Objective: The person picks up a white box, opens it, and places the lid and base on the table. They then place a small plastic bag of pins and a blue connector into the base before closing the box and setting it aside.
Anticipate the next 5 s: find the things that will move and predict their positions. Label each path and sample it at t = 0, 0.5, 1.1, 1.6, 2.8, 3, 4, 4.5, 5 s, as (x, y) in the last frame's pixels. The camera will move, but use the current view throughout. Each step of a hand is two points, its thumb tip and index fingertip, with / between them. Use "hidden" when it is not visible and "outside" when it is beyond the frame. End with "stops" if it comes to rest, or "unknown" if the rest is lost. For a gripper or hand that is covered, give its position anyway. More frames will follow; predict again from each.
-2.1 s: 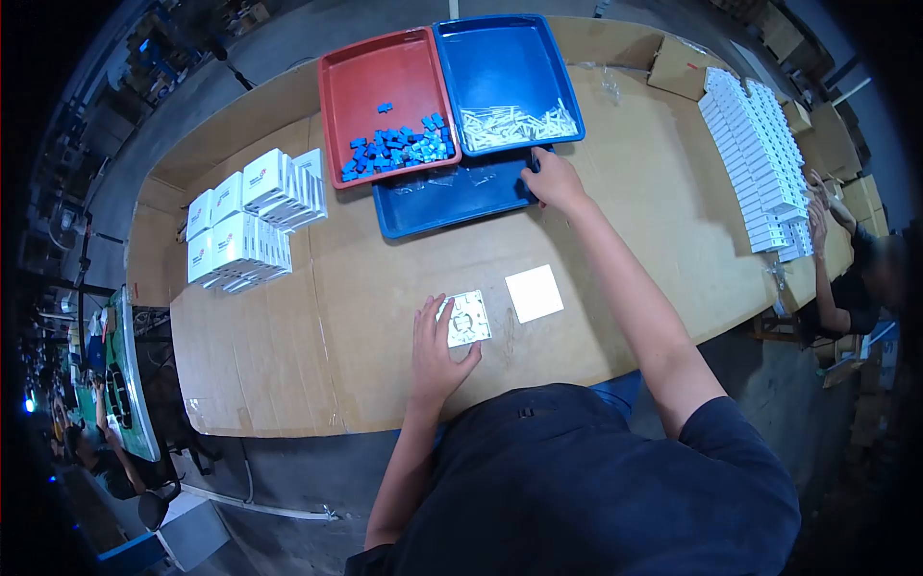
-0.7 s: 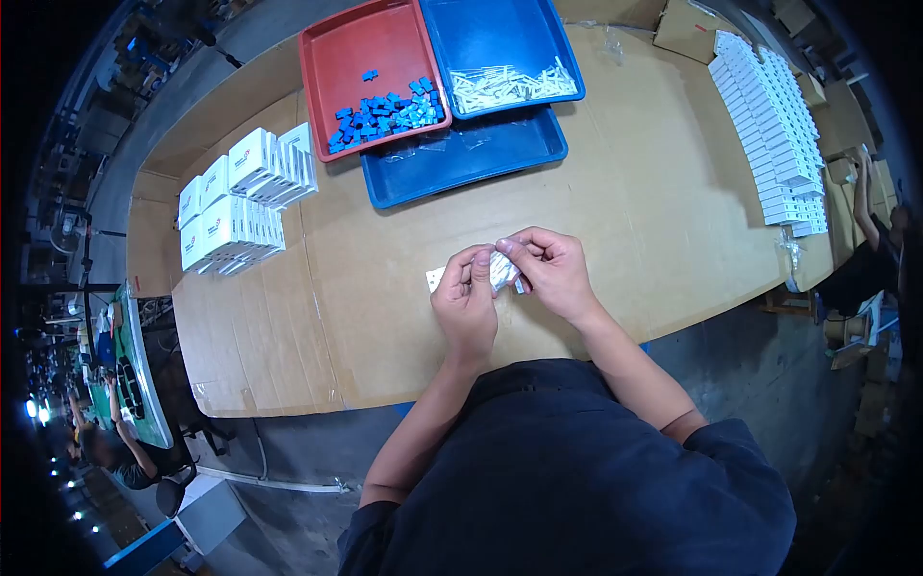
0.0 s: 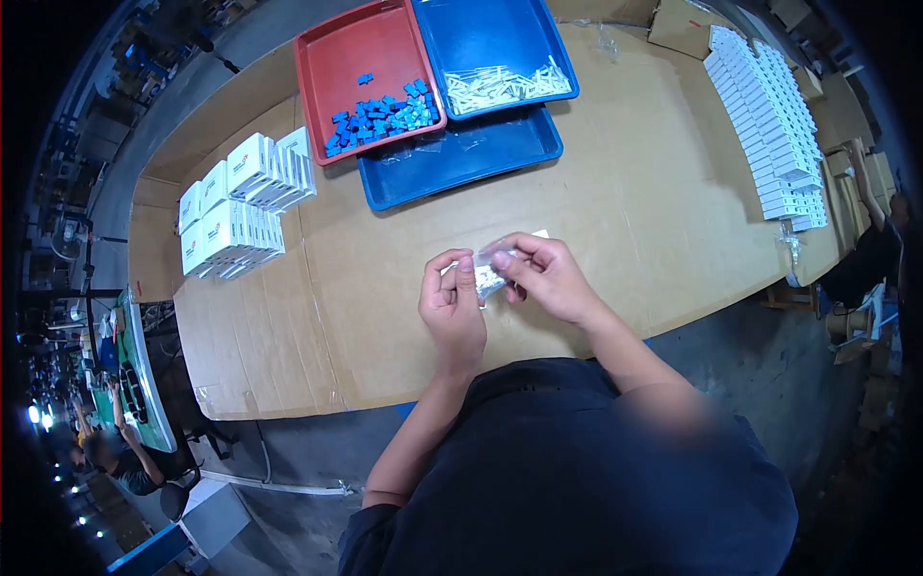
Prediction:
small clear plastic zip bag: (489, 272) (509, 244) (494, 253) (485, 255) (491, 270) (485, 268) (486, 289) (484, 289) (495, 305)
left hand: (457, 260)/(464, 256) (484, 264)/(488, 254) (482, 265)/(484, 262) (490, 269)/(486, 264) (472, 259)/(485, 261) (465, 261)/(479, 263) (509, 305)/(498, 265) (503, 296)/(495, 266) (492, 278)/(516, 287)
right hand: (503, 248)/(491, 251) (525, 223)/(516, 241) (500, 260)/(494, 252) (498, 260)/(497, 252) (508, 263)/(497, 245) (505, 268)/(492, 264) (505, 275)/(491, 280) (505, 277)/(498, 283) (499, 260)/(482, 283)

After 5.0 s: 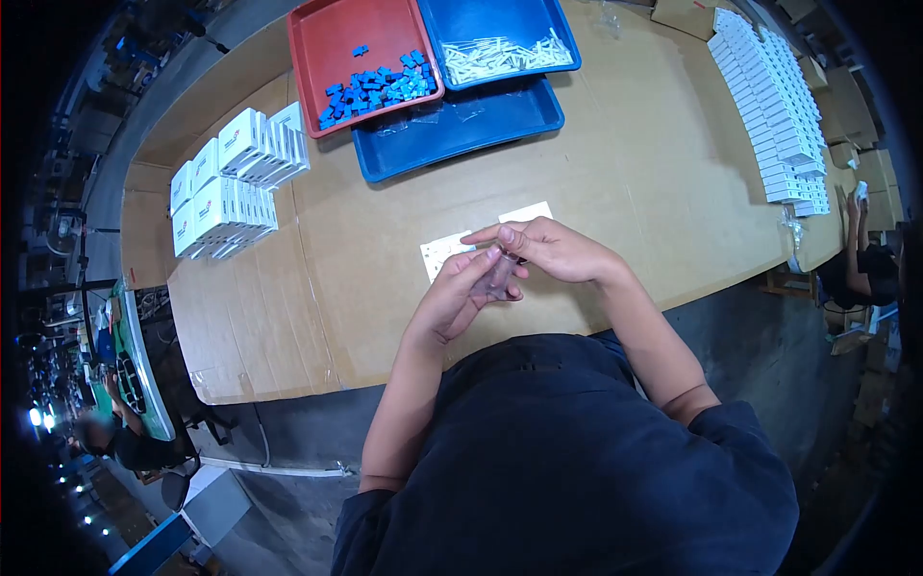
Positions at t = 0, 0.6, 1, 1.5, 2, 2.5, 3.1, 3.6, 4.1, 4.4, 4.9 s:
small clear plastic zip bag: (495, 276) (500, 282) (484, 282) (474, 304) (480, 301) (467, 290) (481, 253) (482, 260) (478, 264) (480, 272) (463, 281)
small white pin: hidden hidden hidden hidden hidden (525, 3) (494, 219) (480, 273) (477, 275) (480, 278) (462, 295)
left hand: (492, 248)/(516, 258) (493, 255)/(517, 261) (476, 261)/(507, 262) (460, 277)/(497, 282) (467, 275)/(503, 281) (450, 268)/(491, 266) (457, 235)/(494, 234) (459, 238)/(493, 236) (455, 237)/(491, 235) (462, 244)/(493, 240) (444, 262)/(481, 255)
right hand: (499, 228)/(480, 254) (488, 250)/(486, 277) (508, 143)/(507, 157) (521, 59)/(518, 58) (515, 58)/(516, 56) (528, 3)/(520, 3) (501, 210)/(497, 201) (492, 247)/(482, 246) (460, 242)/(471, 258) (459, 257)/(466, 269) (503, 66)/(494, 61)

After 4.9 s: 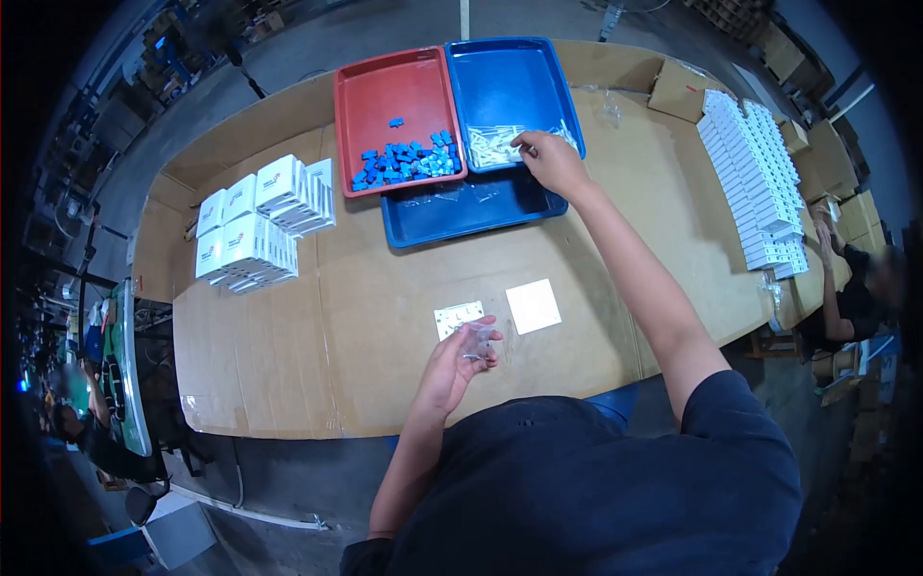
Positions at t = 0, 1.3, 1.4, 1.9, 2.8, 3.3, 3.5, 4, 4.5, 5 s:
small clear plastic zip bag: (475, 343) (481, 328) (486, 330) (484, 331) (490, 332) (490, 344) (489, 346) (494, 341) (497, 332) (496, 322)
small white pin: (515, 150) (491, 300) (492, 309) (482, 343) (488, 344) (486, 357) (485, 358) (488, 354) (493, 344) (491, 337)
small white pin: hidden hidden hidden hidden hidden hidden hidden (516, 134) (571, 142) (512, 295)
left hand: (460, 324)/(491, 322) (463, 311)/(493, 308) (468, 312)/(498, 310) (466, 316)/(494, 313) (472, 315)/(500, 314) (476, 329)/(505, 326) (475, 332)/(503, 328) (477, 329)/(502, 325) (482, 319)/(505, 315) (479, 307)/(507, 305)
right hand: (521, 155)/(514, 150) (501, 294)/(495, 287) (501, 305)/(494, 299) (492, 314)/(485, 323) (484, 305)/(483, 320) (520, 151)/(513, 146) (514, 151)/(507, 147) (514, 134)/(513, 127) (580, 143)/(573, 135) (519, 287)/(517, 280)

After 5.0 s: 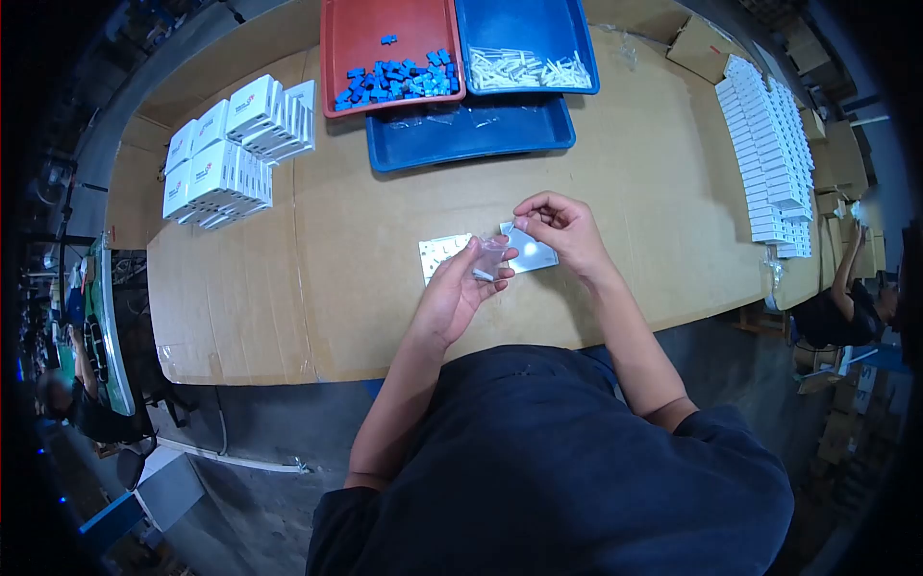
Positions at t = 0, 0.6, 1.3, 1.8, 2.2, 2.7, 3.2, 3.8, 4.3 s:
small clear plastic zip bag: (489, 259) (493, 272) (491, 269) (489, 270) (473, 269) (466, 267) (456, 263) (463, 259) (482, 265)
small white pin: (509, 229) (498, 267) hidden hidden hidden hidden hidden hidden hidden
small white pin: hidden hidden hidden hidden hidden hidden (522, 62) (537, 88) (500, 229)
left hand: (470, 240)/(502, 240) (478, 248)/(508, 253) (473, 246)/(502, 245) (472, 246)/(499, 246) (451, 249)/(488, 246) (434, 249)/(480, 241) (429, 248)/(469, 234) (440, 242)/(477, 234) (462, 246)/(495, 246)
right hand: (519, 220)/(517, 213) (504, 257)/(495, 258) (481, 239)/(479, 255) (479, 245)/(477, 262) (519, 136)/(510, 141) (533, 64)/(528, 59) (524, 58)/(522, 55) (539, 91)/(535, 84) (509, 235)/(506, 224)

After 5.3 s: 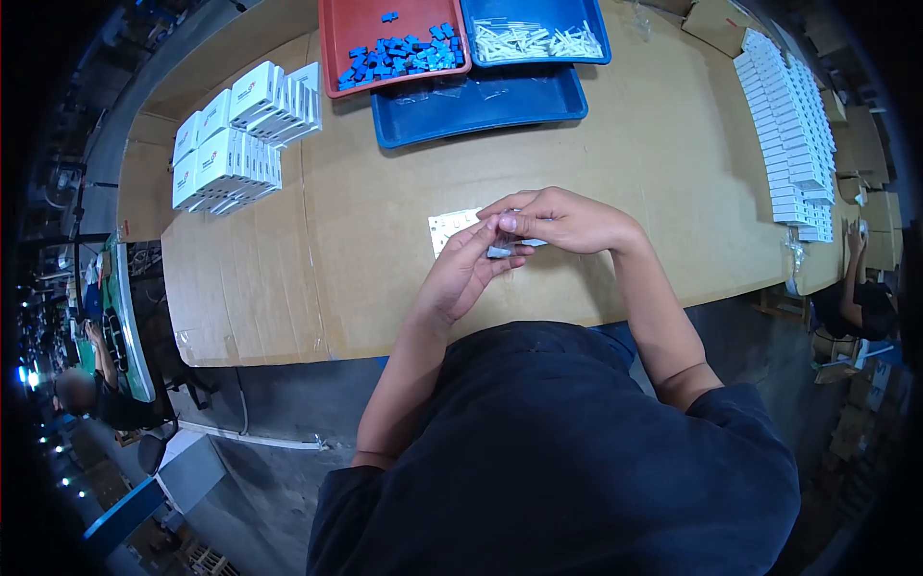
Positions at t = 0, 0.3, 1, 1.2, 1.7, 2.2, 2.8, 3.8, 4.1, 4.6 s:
small clear plastic zip bag: (502, 242) (505, 237) (506, 265) (501, 274) (499, 270) (511, 261) (484, 212) (487, 234) (493, 212) (488, 204)
small white pin: hidden hidden hidden hidden (528, 11) outside (524, 108) hidden hidden hidden
left hand: (488, 220)/(516, 219) (492, 220)/(518, 219) (498, 252)/(522, 247) (496, 257)/(521, 255) (487, 253)/(517, 251) (495, 262)/(523, 227) (459, 192)/(493, 183) (473, 207)/(502, 214) (480, 209)/(505, 212) (477, 209)/(483, 198)
right hand: (502, 222)/(488, 229) (509, 218)/(495, 224) (532, 43)/(526, 37) (519, 27)/(517, 21) (527, 13)/(524, 8) outside (560, 109)/(557, 102) (503, 228)/(501, 226) (506, 217)/(507, 208) (495, 199)/(493, 169)

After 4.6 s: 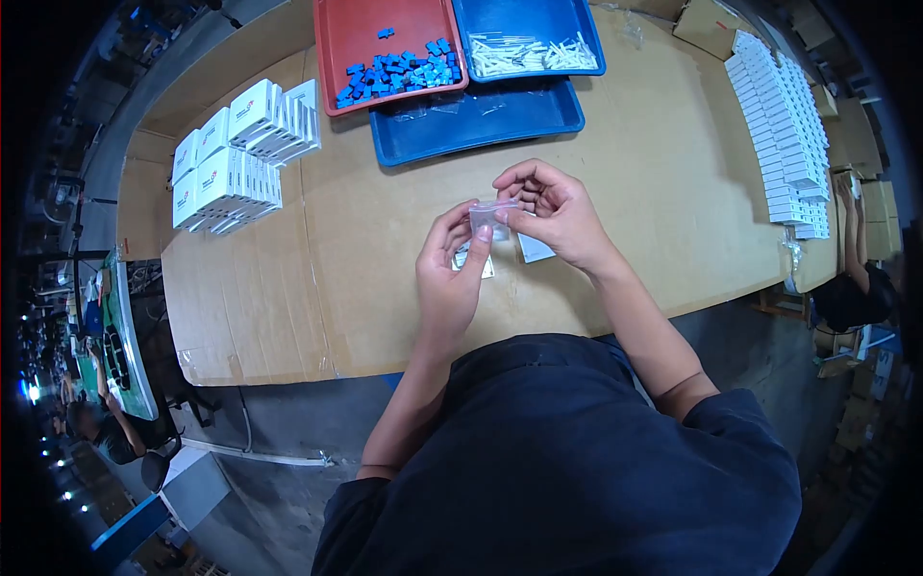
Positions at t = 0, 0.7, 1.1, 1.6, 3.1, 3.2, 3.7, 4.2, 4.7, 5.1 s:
small clear plastic zip bag: (492, 222) (485, 226) (485, 226) (484, 233) (482, 239) (482, 235) (478, 223) (492, 225) (492, 215) (473, 225)
left hand: (481, 227)/(486, 215) (465, 225)/(469, 216) (461, 224)/(464, 216) (458, 228)/(460, 221) (463, 229)/(475, 221) (456, 226)/(475, 217) (436, 214)/(472, 207) (456, 225)/(460, 217) (468, 230)/(469, 225) (452, 228)/(446, 219)
right hand: (499, 217)/(496, 187) (504, 217)/(500, 209) (502, 215)/(499, 207) (499, 217)/(494, 211) (493, 224)/(491, 225) (495, 218)/(494, 222) (500, 208)/(488, 207) (504, 218)/(488, 185) (492, 231)/(480, 194) (493, 226)/(482, 207)

